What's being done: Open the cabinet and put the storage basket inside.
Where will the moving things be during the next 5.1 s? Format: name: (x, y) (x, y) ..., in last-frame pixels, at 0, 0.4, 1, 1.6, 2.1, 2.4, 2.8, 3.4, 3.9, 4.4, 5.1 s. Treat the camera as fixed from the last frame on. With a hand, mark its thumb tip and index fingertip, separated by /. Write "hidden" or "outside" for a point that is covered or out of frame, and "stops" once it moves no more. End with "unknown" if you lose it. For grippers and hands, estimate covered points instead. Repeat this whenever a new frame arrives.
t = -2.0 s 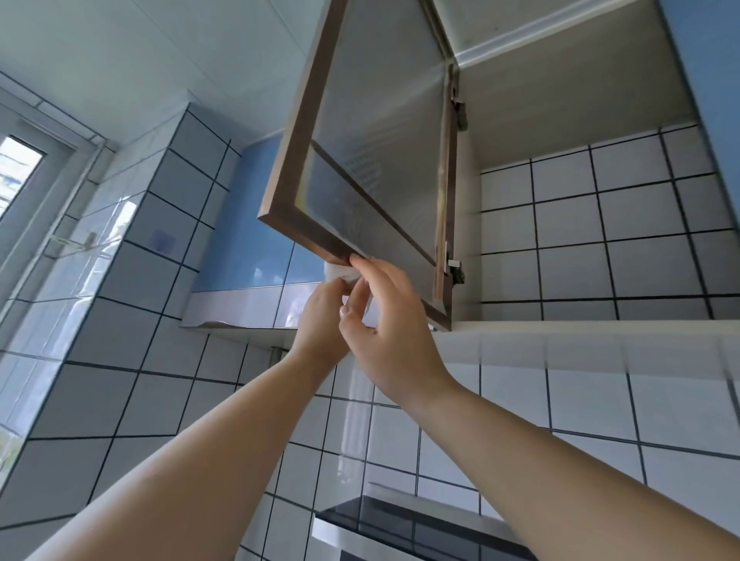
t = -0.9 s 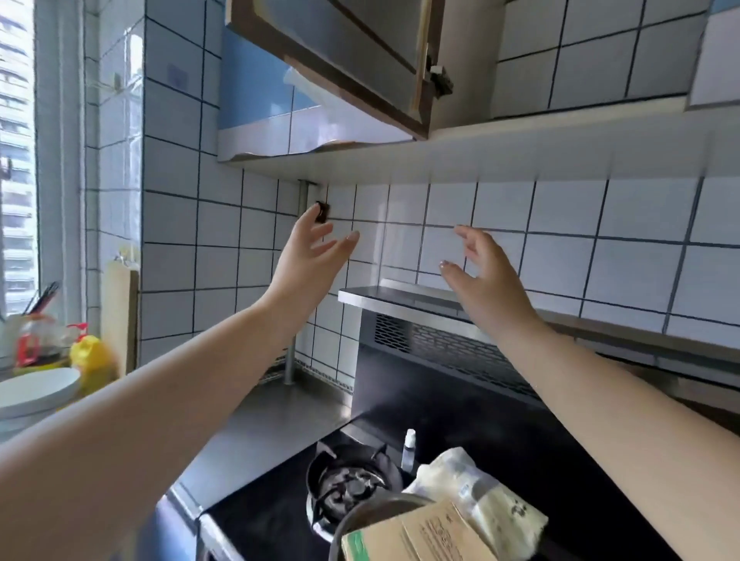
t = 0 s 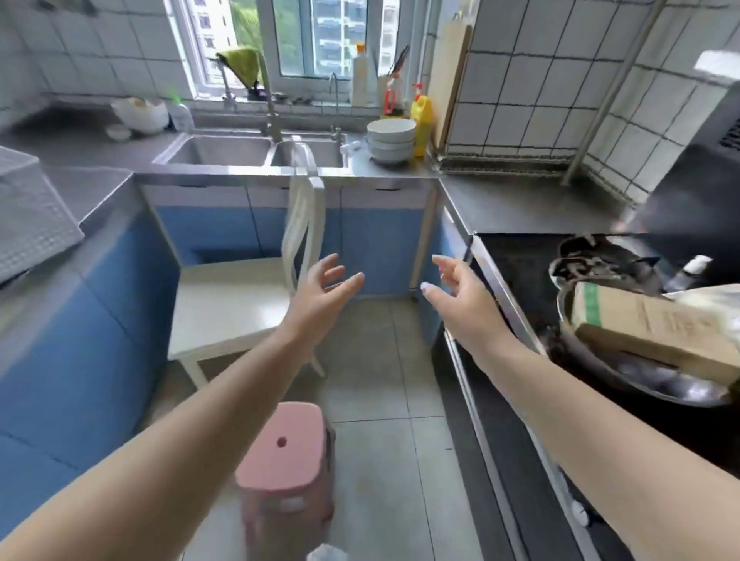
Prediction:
white perforated storage basket with towels: (29, 216) (29, 216) (29, 216) (29, 216) (4, 226) (11, 233) (10, 237) (37, 240) (144, 280) (300, 340) (696, 357)
left hand: (365, 272)/(342, 250) (158, 319)/(140, 305) outside outside outside outside outside outside outside (65, 325)/(99, 265) (577, 92)/(629, 137)
right hand: (425, 281)/(433, 253) (213, 315)/(225, 285) outside outside outside outside/(6, 148) (34, 178)/outside (49, 190)/outside (73, 262)/(61, 216) (179, 367)/(243, 311) unknown

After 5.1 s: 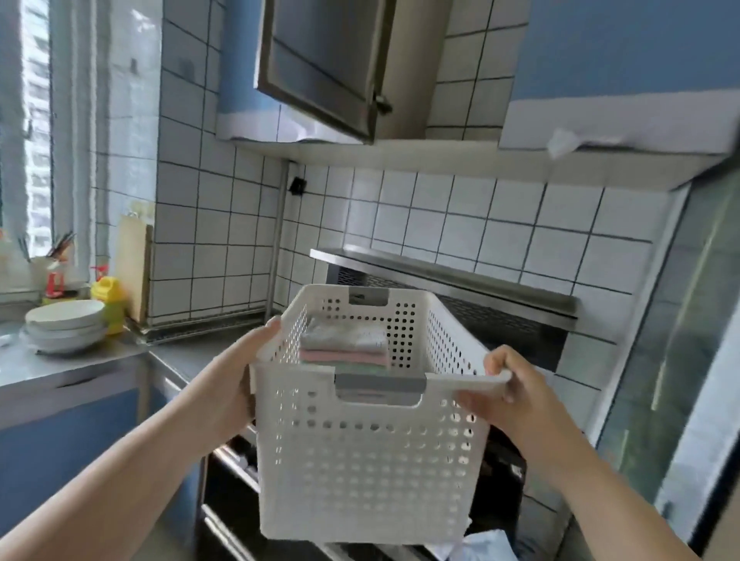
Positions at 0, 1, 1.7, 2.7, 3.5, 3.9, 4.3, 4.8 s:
white perforated storage basket with towels: (372, 411) (396, 154) (435, 41) (425, 76) (419, 90) (421, 95) (422, 96) (412, 97)
left hand: (283, 334)/(305, 338) (355, 115)/(342, 86) outside (393, 39)/(386, 31) (407, 115)/(401, 88) (408, 131)/(410, 107) (414, 130)/(410, 109) (353, 161)/(328, 147)
right hand: (468, 398)/(490, 392) (451, 69)/(478, 57) outside (459, 19)/outside (427, 116)/(439, 86) (426, 129)/(437, 100) (424, 131)/(437, 103) (418, 158)/(403, 129)

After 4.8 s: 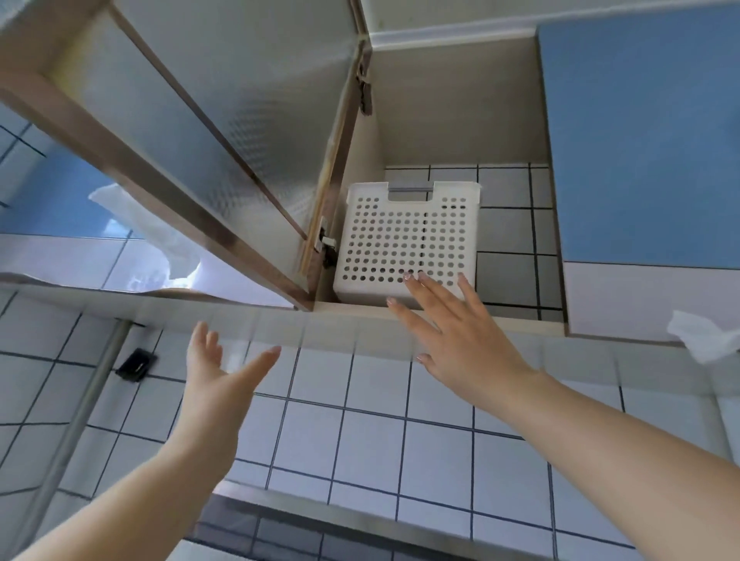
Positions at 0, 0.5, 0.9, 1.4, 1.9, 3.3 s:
blue cabinet door with brown inner frame: (225, 116) (230, 110) (258, 105) (432, 148) (426, 172) (423, 182)
left hand: (276, 348)/(215, 312) (270, 270)/(184, 212) (280, 261)/(221, 214) (418, 330)/(418, 268) (428, 366)/(455, 295) (426, 365)/(463, 295)
right hand: (418, 348)/(394, 292) (423, 336)/(389, 275) (425, 346)/(394, 281) (476, 448)/(434, 386) (557, 401)/(541, 331) (560, 381)/(533, 319)

